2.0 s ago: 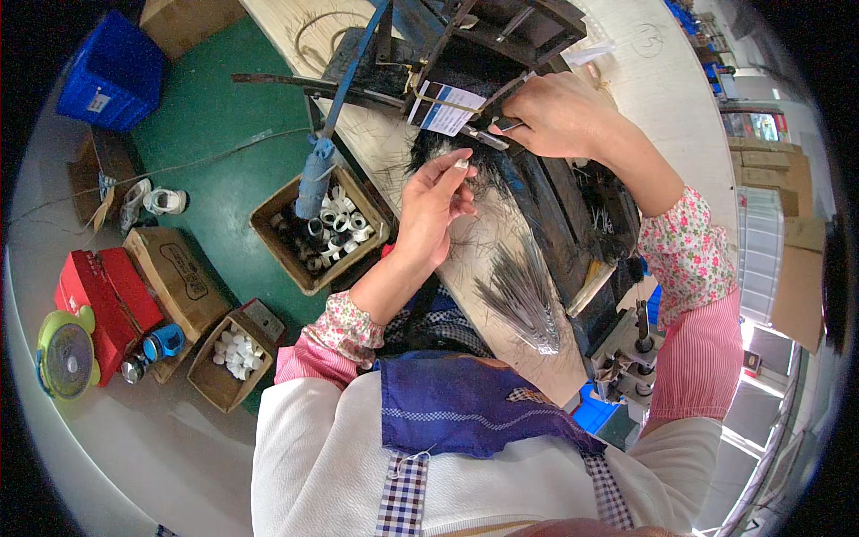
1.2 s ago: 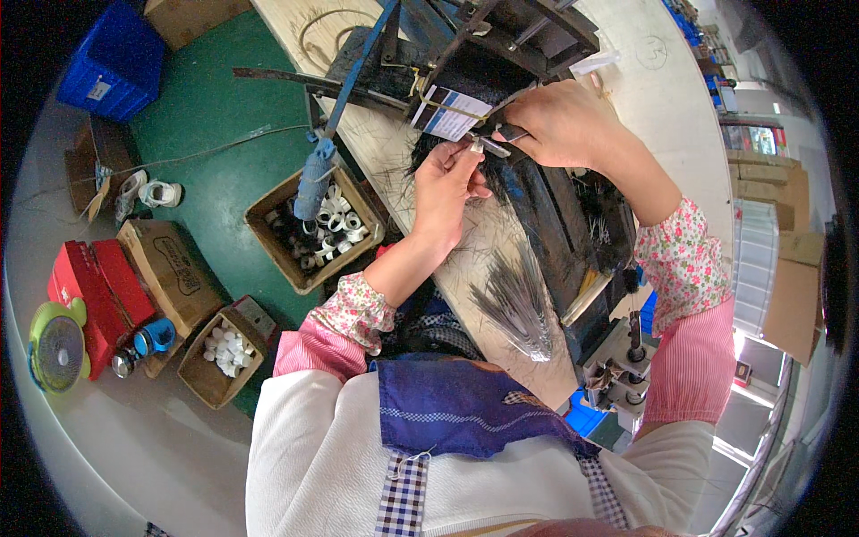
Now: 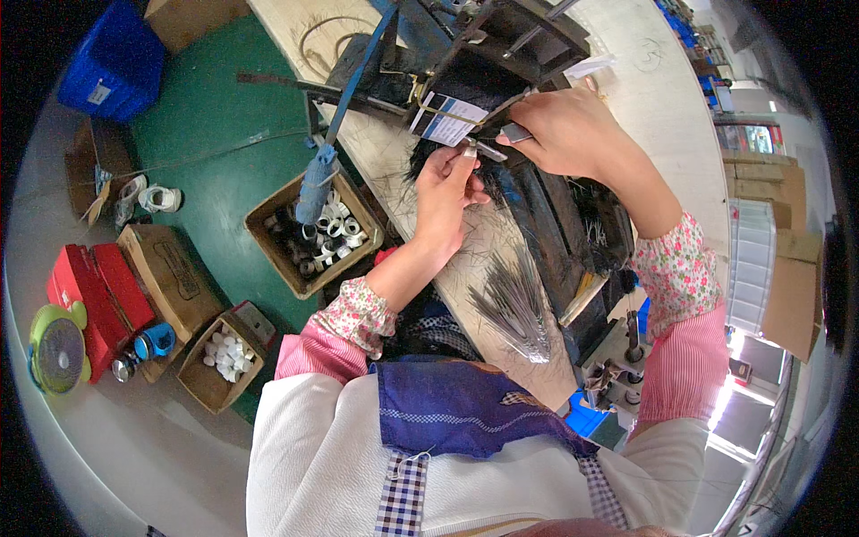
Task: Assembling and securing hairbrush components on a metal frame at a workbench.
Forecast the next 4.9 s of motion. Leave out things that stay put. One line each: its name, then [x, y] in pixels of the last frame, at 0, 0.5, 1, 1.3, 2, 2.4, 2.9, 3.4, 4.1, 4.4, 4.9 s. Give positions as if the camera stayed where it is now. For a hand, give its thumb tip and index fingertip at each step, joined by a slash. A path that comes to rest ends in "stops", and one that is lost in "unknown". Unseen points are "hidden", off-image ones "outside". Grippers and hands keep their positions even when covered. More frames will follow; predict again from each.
blue-handled scissors: [507, 107] [594, 238] [592, 267] [590, 283] [585, 317] [585, 306] [595, 311] [586, 320] [582, 318] [582, 318] [588, 307]
small flat metal plate: [515, 133] [592, 253] [584, 307] [588, 315] [589, 333] [590, 326] stops
left hand: [469, 154]/[469, 156] [538, 250]/[541, 236] [558, 294]/[558, 286] [561, 299]/[558, 297] [563, 301]/[560, 296] [566, 299]/[562, 304] [564, 304]/[563, 298] [556, 315]/[567, 310] [556, 316]/[562, 309] [549, 300]/[548, 297] [550, 300]/[546, 298]
right hand: [511, 137]/[534, 127] [569, 255]/[596, 227] [576, 309]/[604, 285] [577, 315]/[606, 293] [569, 318]/[571, 310] [572, 317]/[564, 307] [578, 318]/[570, 311] [578, 321]/[573, 330] [575, 321]/[570, 333] [576, 318]/[558, 322] [565, 310]/[562, 302]

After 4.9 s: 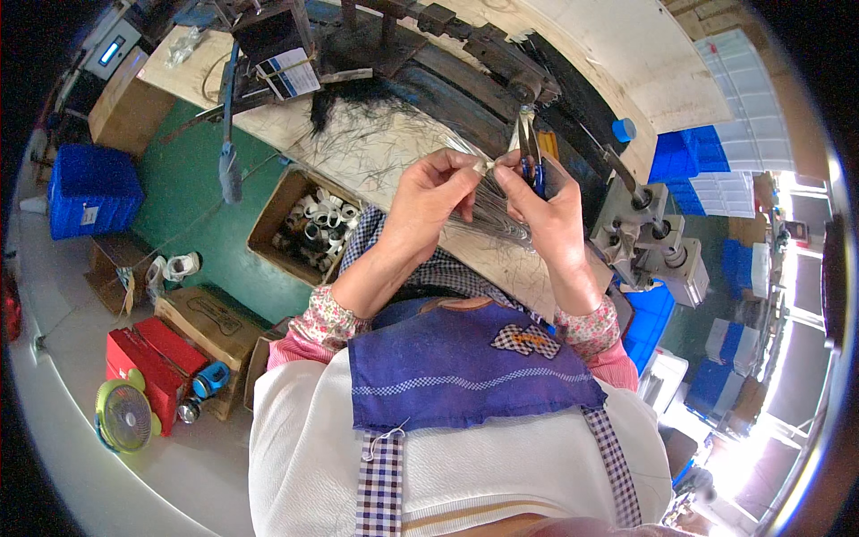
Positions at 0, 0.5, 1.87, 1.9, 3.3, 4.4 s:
blue-handled scissors: [532, 158] [525, 157] [511, 185] [511, 185] [474, 151] [458, 127]
small flat metal plate: [553, 175] [548, 166] hidden hidden hidden [484, 126]
left hand: [477, 168]/[481, 170] [475, 171]/[481, 174] [474, 185]/[469, 176] [474, 184]/[470, 176] [408, 155]/[410, 141] [402, 155]/[404, 140]
right hand: [502, 171]/[501, 167] [501, 169]/[500, 167] [493, 192]/[507, 171] [493, 191]/[507, 170] [458, 158]/[471, 158] [435, 144]/[445, 150]

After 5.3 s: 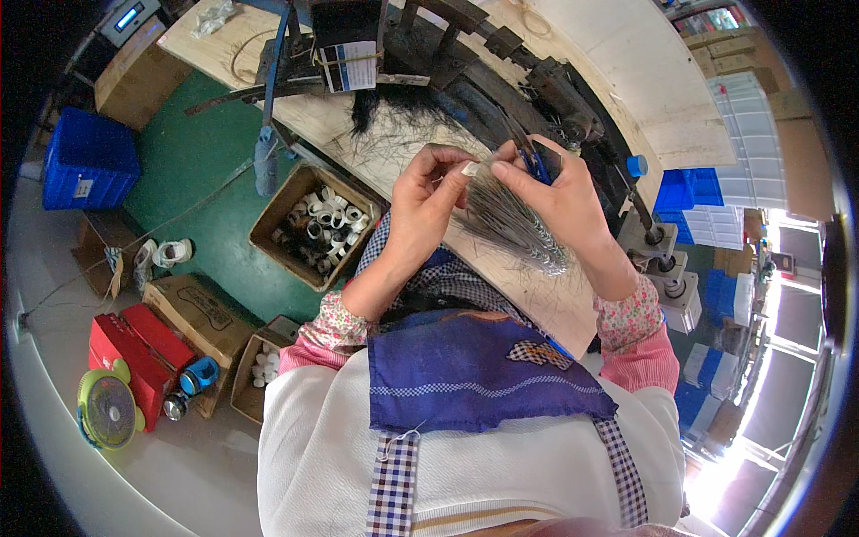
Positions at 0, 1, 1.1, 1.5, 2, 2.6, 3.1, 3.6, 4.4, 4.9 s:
blue-handled scissors: [528, 152] [517, 135] [509, 115] [431, 60] [432, 62] [434, 65] [434, 65] [435, 66] [436, 63] [428, 68]
small flat metal plate: [548, 160] [537, 145] hidden hidden hidden hidden hidden hidden hidden hidden
left hand: [468, 169]/[468, 161] [451, 154]/[454, 138] [446, 147]/[450, 134] [395, 108]/[404, 110] [401, 97]/[405, 97] [401, 98]/[406, 100] [408, 99]/[408, 100] [405, 95]/[406, 99] [402, 94]/[405, 98] [395, 89]/[403, 94]
right hand: [498, 170]/[502, 165] [492, 155]/[502, 147] [481, 132]/[490, 126] [406, 78]/[418, 74] [407, 85]/[422, 83] [413, 90]/[425, 86] [417, 89]/[427, 86] [413, 90]/[425, 88] [414, 86]/[429, 85] [424, 78]/[452, 72]

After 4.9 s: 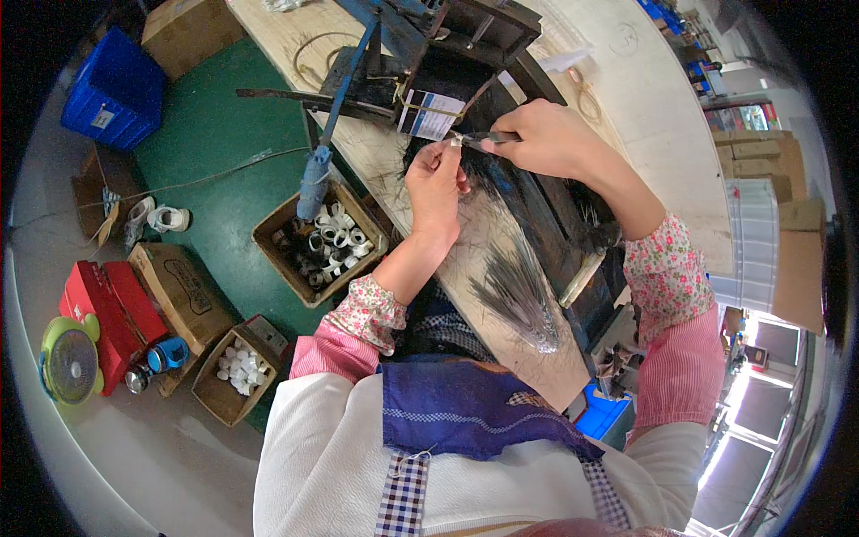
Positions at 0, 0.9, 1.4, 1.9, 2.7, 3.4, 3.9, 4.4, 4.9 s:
blue-handled scissors: [494, 136] [495, 90] [494, 90] [494, 92] [492, 92] [488, 95] stops
right hand: [489, 145]/[513, 145] [494, 134]/[508, 126] [499, 135]/[506, 123] [500, 130]/[504, 121] [479, 133]/[503, 117] [503, 124]/[505, 113] [503, 127]/[501, 115] [501, 126]/[504, 113] [507, 121]/[494, 112]

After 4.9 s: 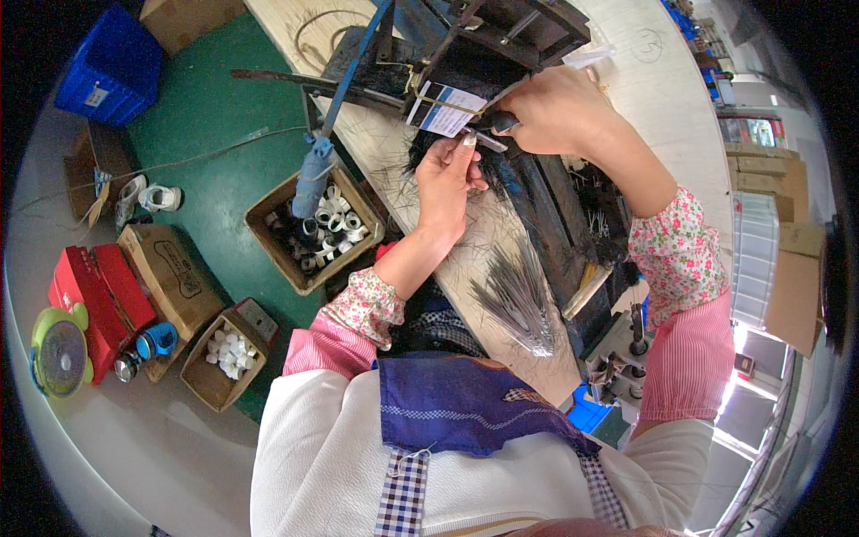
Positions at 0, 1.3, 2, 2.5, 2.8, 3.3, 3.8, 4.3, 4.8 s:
blue-handled scissors: [502, 95] [502, 96] [586, 77] hidden hidden hidden hidden hidden hidden
small flat metal plate: [502, 121] [497, 120] [593, 144] [656, 169] [688, 185] [540, 369] [634, 345] [616, 279] [559, 347]
lever with blue wrapped grip: [313, 179] [313, 179] [313, 179] [313, 179] [313, 179] [268, 149] [352, 184] stops
silver clamp handle: [585, 293] [585, 293] [585, 293] [585, 293] [585, 293] [585, 293] [570, 277] [641, 259] [572, 202]
left hand: [468, 140]/[471, 145] [469, 140]/[471, 149] [460, 154]/[466, 146] [462, 160]/[469, 161] [349, 181]/[348, 143] [277, 159]/[244, 115] [577, 270]/[571, 255] [635, 232]/[647, 255] [509, 310]/[507, 304]
right hand: [525, 121]/[511, 109] [504, 124]/[511, 110] [584, 85]/[576, 89] [560, 131]/[563, 132] [675, 182]/[655, 168] [538, 366]/[512, 354] [628, 329]/[632, 320] [621, 295]/[627, 290] [563, 343]/[568, 336]

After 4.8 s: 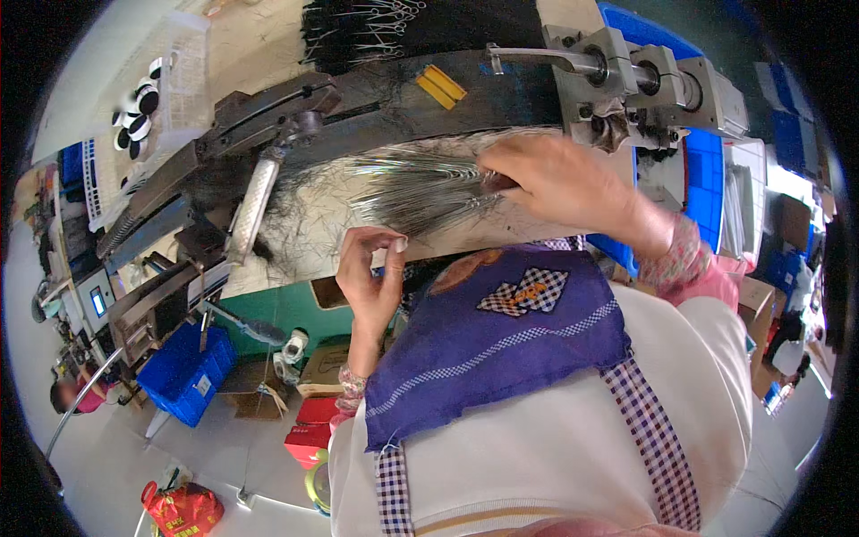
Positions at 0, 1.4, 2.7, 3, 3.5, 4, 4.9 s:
small flat metal plate: [498, 181] [551, 46] [343, 83] [342, 76] [458, 123] hidden hidden
silver clamp handle: [254, 207] [254, 207] [254, 207] [264, 188] [342, 177] stops
yellow comb: [440, 87] [440, 87] [440, 87] [440, 87] [440, 87] [438, 87] [473, 58]
bent metal wire: [463, 175] [476, 54] hidden hidden [400, 62] stops
left hand: [400, 236]/[393, 234] [475, 85]/[460, 82] [276, 169]/[320, 197] [238, 170]/[305, 178] [237, 241]/[271, 240] [236, 232]/[254, 228] [383, 72]/[410, 80]
right hand: [499, 171]/[493, 160] [519, 47]/[534, 36] [368, 80]/[352, 74] [368, 79]/[357, 70] [449, 124]/[451, 102] [454, 85]/[459, 68] [509, 48]/[485, 23]

